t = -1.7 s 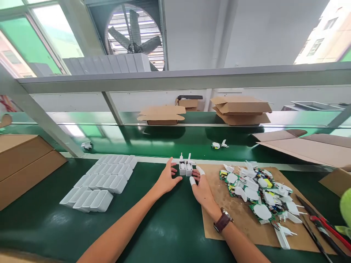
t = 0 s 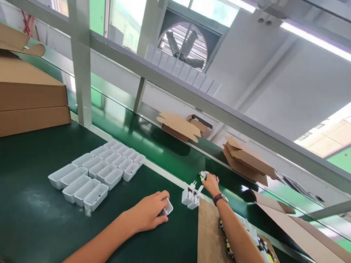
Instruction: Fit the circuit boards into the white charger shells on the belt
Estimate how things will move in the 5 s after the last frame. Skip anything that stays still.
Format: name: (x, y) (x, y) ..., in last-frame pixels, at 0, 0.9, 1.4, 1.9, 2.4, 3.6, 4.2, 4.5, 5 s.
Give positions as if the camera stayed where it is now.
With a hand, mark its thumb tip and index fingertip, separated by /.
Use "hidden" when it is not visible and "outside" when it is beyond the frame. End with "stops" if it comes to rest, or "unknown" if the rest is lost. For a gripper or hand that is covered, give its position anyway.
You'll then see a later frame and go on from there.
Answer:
white charger shell: (167, 207) (162, 203) (161, 207) (160, 203) (170, 209) (167, 207) (169, 209) (162, 200) (165, 205)
green circuit board with plug cap: (203, 176) (176, 222) (185, 218) (201, 214) (209, 218) (191, 218) (189, 220) (189, 218) (193, 217)
left hand: (164, 218)/(164, 214) (161, 213)/(165, 201) (159, 221)/(169, 194) (165, 208)/(165, 186) (167, 216)/(176, 193) (173, 218)/(176, 210) (174, 220)/(178, 208) (164, 208)/(169, 186) (165, 216)/(172, 191)
right hand: (204, 179)/(202, 173) (178, 226)/(178, 206) (180, 232)/(181, 210) (188, 223)/(193, 208) (189, 229)/(198, 214) (184, 225)/(197, 203) (184, 230)/(181, 210) (181, 227)/(183, 209) (187, 226)/(189, 208)

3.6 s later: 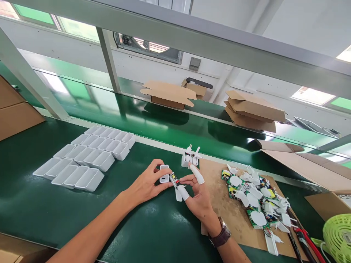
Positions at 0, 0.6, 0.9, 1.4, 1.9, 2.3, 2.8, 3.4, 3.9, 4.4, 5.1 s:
white charger shell: (164, 173) (164, 175) (158, 168) (162, 172) (166, 175) (168, 176) (168, 176) (169, 177) (174, 180) (172, 179) (163, 180)
green circuit board with plug cap: (174, 180) (175, 182) (180, 180) (179, 178) (176, 178) (177, 178) (177, 178) (178, 178) (176, 179) (173, 176) (166, 178)
left hand: (169, 181)/(172, 174) (169, 183)/(172, 172) (161, 175)/(161, 156) (164, 181)/(166, 159) (167, 181)/(172, 161) (168, 181)/(174, 162) (168, 181)/(174, 163) (170, 182)/(175, 163) (169, 188)/(177, 165) (172, 184)/(165, 154) (170, 183)/(173, 163)
right hand: (181, 185)/(190, 164) (180, 188)/(177, 173) (181, 186)/(180, 171) (185, 184)/(184, 170) (180, 190)/(183, 173) (180, 189)/(183, 172) (183, 190)/(184, 172) (181, 189)/(183, 172) (183, 187)/(181, 174) (181, 185)/(176, 177) (179, 187)/(173, 179)

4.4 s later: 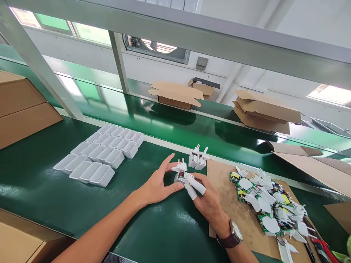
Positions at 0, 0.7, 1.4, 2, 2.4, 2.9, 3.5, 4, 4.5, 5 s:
white charger shell: (180, 178) (172, 179) (183, 182) (183, 180) (177, 157) (187, 157) stops
green circuit board with plug cap: (182, 175) (174, 177) (181, 176) (183, 176) (178, 155) (188, 154) stops
white charger shell: (132, 150) (132, 150) (132, 150) (132, 150) (132, 150) (132, 150) (150, 157) (167, 170) (171, 175) (170, 175)
green circuit board with plug cap: hidden hidden hidden hidden hidden hidden hidden (248, 176) (212, 184) (185, 181)
left hand: (181, 183)/(174, 153) (178, 182)/(181, 162) (182, 193)/(179, 158) (187, 194)/(184, 163) (179, 165)/(175, 147) (165, 158)/(166, 144) (154, 161)/(155, 154) (171, 176)/(171, 169) (172, 185)/(176, 164) (168, 182)/(174, 159)
right hand: (190, 185)/(185, 176) (187, 187)/(182, 178) (187, 181)/(182, 174) (188, 178)/(183, 174) (203, 170)/(207, 161) (204, 172)/(206, 161) (231, 179)/(226, 170) (253, 183)/(246, 177) (212, 187)/(208, 177) (193, 188)/(187, 172)

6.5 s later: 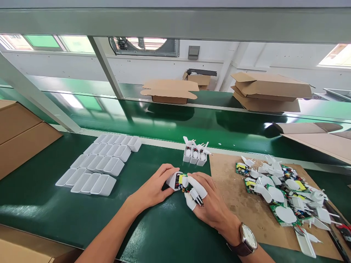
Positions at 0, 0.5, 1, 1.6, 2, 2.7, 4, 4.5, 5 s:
white charger shell: (173, 180) (173, 181) (174, 181) (174, 181) (174, 181) (176, 182) (177, 185) (178, 181) (182, 187)
left hand: (172, 186)/(180, 169) (172, 187)/(180, 169) (173, 186)/(180, 169) (174, 187)/(180, 170) (174, 187)/(180, 170) (177, 189)/(182, 172) (183, 198)/(175, 159) (173, 183)/(173, 181) (182, 194)/(178, 162)
right hand: (194, 191)/(188, 175) (192, 190)/(187, 175) (192, 190)/(187, 174) (192, 191)/(187, 175) (193, 191)/(187, 175) (191, 191)/(186, 174) (187, 189)/(177, 182) (184, 189)/(177, 179) (187, 178)/(179, 177)

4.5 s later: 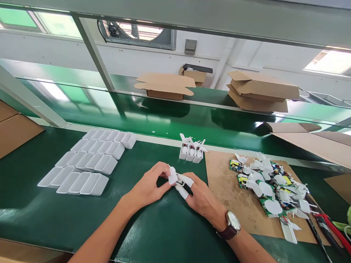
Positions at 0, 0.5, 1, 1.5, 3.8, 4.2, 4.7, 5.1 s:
white charger shell: (174, 178) (179, 183) (173, 174) (175, 149) stops
green circuit board with plug cap: (177, 179) (178, 178) (175, 171) (175, 146) stops
white charger shell: (129, 140) (129, 140) (129, 140) (129, 140) (160, 165) (164, 169) (169, 175) (169, 173)
green circuit board with plug cap: (235, 166) (235, 166) (235, 166) (235, 166) hidden (189, 186) (184, 187) (186, 181)
left hand: (170, 180)/(170, 179) (178, 191)/(175, 159) (173, 180)/(172, 157) (176, 154)/(172, 136) (157, 174)/(161, 173) (164, 180)/(166, 173) (169, 189)/(170, 167) (171, 184)/(171, 160)
right hand: (181, 186)/(173, 176) (184, 176)/(176, 174) (184, 180)/(179, 175) (200, 164)/(205, 148) unknown

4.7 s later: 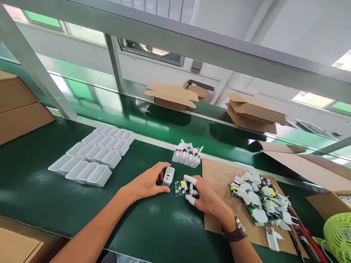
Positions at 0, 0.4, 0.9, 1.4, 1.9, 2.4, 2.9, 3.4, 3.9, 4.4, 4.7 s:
white charger shell: (168, 176) (168, 174) (169, 173) (169, 173) (169, 171) (170, 173) (172, 178) (174, 180) (174, 180) (179, 183) (175, 182)
green circuit board with plug cap: (182, 188) (185, 183) (183, 183) (183, 184) (184, 183) (190, 175) (185, 177) (184, 179) (184, 178) (182, 179) (178, 178)
left hand: (167, 188)/(170, 168) (169, 184)/(171, 162) outside outside (171, 178)/(174, 158) (173, 183)/(171, 160) (173, 181)/(178, 168) (174, 181)/(181, 170) (175, 182)/(181, 169) (177, 190)/(183, 170) (177, 180)/(177, 159)
right hand: (190, 194)/(183, 176) (191, 189)/(185, 173) (188, 189)/(183, 172) (188, 189)/(184, 172) (189, 189)/(185, 172) (195, 183)/(196, 165) (191, 189)/(193, 172) (188, 190)/(190, 173) (188, 189)/(190, 171) (187, 190)/(186, 174) (182, 190)/(178, 179)

